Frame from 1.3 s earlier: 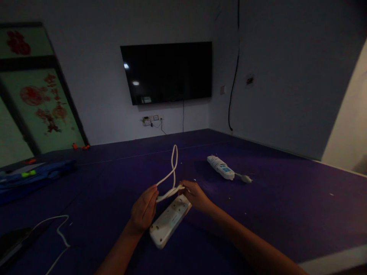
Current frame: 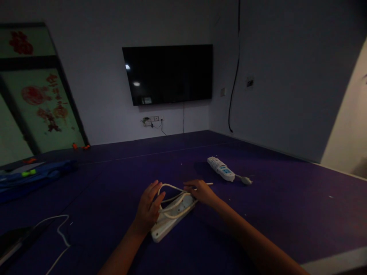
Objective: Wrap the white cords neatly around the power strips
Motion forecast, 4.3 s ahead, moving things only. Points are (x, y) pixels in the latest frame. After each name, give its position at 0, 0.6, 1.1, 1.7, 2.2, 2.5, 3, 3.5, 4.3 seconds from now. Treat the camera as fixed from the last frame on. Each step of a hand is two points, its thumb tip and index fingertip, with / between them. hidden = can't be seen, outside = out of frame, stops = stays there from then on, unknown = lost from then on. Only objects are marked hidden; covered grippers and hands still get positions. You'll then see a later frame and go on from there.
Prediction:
white power strip with cord: (173, 216) (173, 210) (175, 209) (158, 184) (139, 187) (140, 187) (141, 184) (137, 182) (137, 181)
left hand: (157, 204)/(166, 194) (159, 190)/(145, 175) (182, 224)/(175, 193) (160, 190)/(153, 180) (139, 183)/(135, 180) (140, 183)/(136, 181) (144, 184)/(136, 180) (142, 184)/(132, 180) (142, 184)/(132, 180)
right hand: (184, 188)/(181, 185) (188, 185)/(187, 188) (202, 168)/(198, 173) (214, 163)/(207, 166) (205, 166)/(204, 171) (199, 170)/(198, 175) (192, 180)/(192, 177) (179, 204)/(179, 200) (182, 201)/(180, 202)

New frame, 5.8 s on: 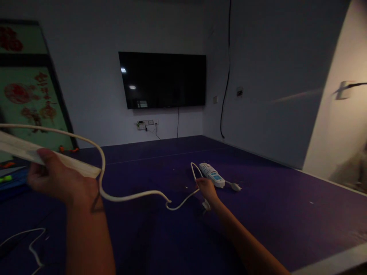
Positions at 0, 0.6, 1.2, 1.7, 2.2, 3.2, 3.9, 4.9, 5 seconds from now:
white power strip with cord: (43, 155) (129, 146) (123, 142) (125, 146) (129, 150) (111, 147) (137, 165) (142, 169) (133, 159)
right hand: (196, 180)/(194, 184) (187, 163)/(181, 166) (149, 157)/(146, 160) (151, 155)/(148, 154) (153, 153)/(148, 156) (146, 169)/(150, 176) (151, 159)/(149, 163) (153, 163)/(151, 168) (155, 156)/(151, 161)

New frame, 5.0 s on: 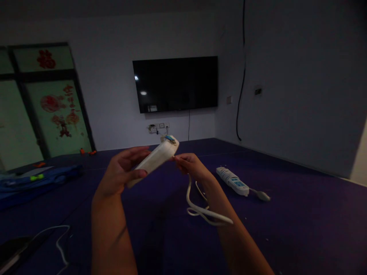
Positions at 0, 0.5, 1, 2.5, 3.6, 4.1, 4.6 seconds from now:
white power strip with cord: (154, 160) (154, 150) (145, 139) (154, 160) (167, 147) (159, 142) (151, 148)
left hand: (148, 173)/(148, 149) (157, 152)/(148, 140) (152, 146)/(136, 139) (159, 168)/(158, 152) (169, 158)/(157, 144) (164, 149)/(150, 143) (160, 152)/(151, 143)
right hand: (175, 159)/(170, 164) (166, 159)/(161, 164) (158, 184)/(148, 167) (198, 137)/(193, 135) (184, 147)/(182, 153) (173, 154)/(175, 164) (173, 162)/(172, 167)

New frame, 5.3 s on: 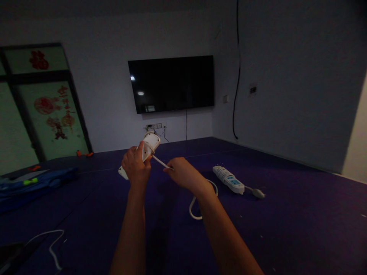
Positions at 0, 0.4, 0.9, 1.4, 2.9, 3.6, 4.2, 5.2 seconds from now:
white power strip with cord: (142, 154) (144, 156) (153, 161) (168, 174) (160, 153) (166, 144) (167, 150) (165, 144)
left hand: (149, 156)/(142, 142) (152, 156)/(146, 144) (158, 166)/(158, 144) (168, 179)/(177, 155) (158, 150)/(159, 146) (165, 151)/(161, 138) (169, 161)/(160, 141) (161, 160)/(151, 144)
right hand: (165, 170)/(166, 175) (165, 171)/(166, 174) (171, 166)/(172, 169) (183, 157)/(185, 158) (174, 151)/(172, 156) (161, 152)/(169, 155) (163, 148)/(163, 152) (171, 148)/(173, 161)

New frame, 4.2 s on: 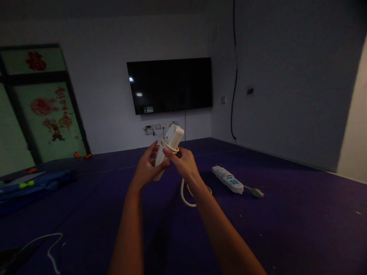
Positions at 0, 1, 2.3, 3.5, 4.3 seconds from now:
white power strip with cord: (167, 150) (165, 145) (168, 145) (159, 184) (163, 203)
left hand: (170, 162)/(160, 142) (162, 161)/(151, 145) (164, 156)/(152, 143) (144, 198)/(149, 181) (144, 214)/(154, 192)
right hand: (164, 149)/(164, 153) (171, 149)/(173, 161) (173, 147)/(173, 161) (167, 180)/(160, 164) (172, 201)/(157, 183)

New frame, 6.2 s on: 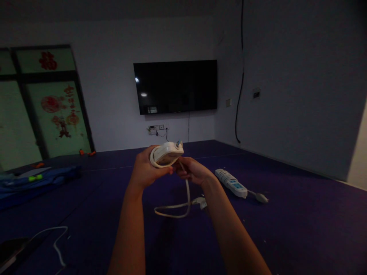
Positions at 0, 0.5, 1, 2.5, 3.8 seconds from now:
white power strip with cord: (165, 155) (135, 152) (127, 155) (148, 148) (157, 152)
left hand: (171, 169)/(166, 152) (149, 156)/(138, 149) (137, 149)/(127, 146) (131, 143)/(143, 140) (166, 149)/(155, 145)
right hand: (174, 156)/(172, 166) (170, 186)/(160, 177) (169, 165)/(161, 162) (150, 171)/(147, 167) (172, 158)/(174, 167)

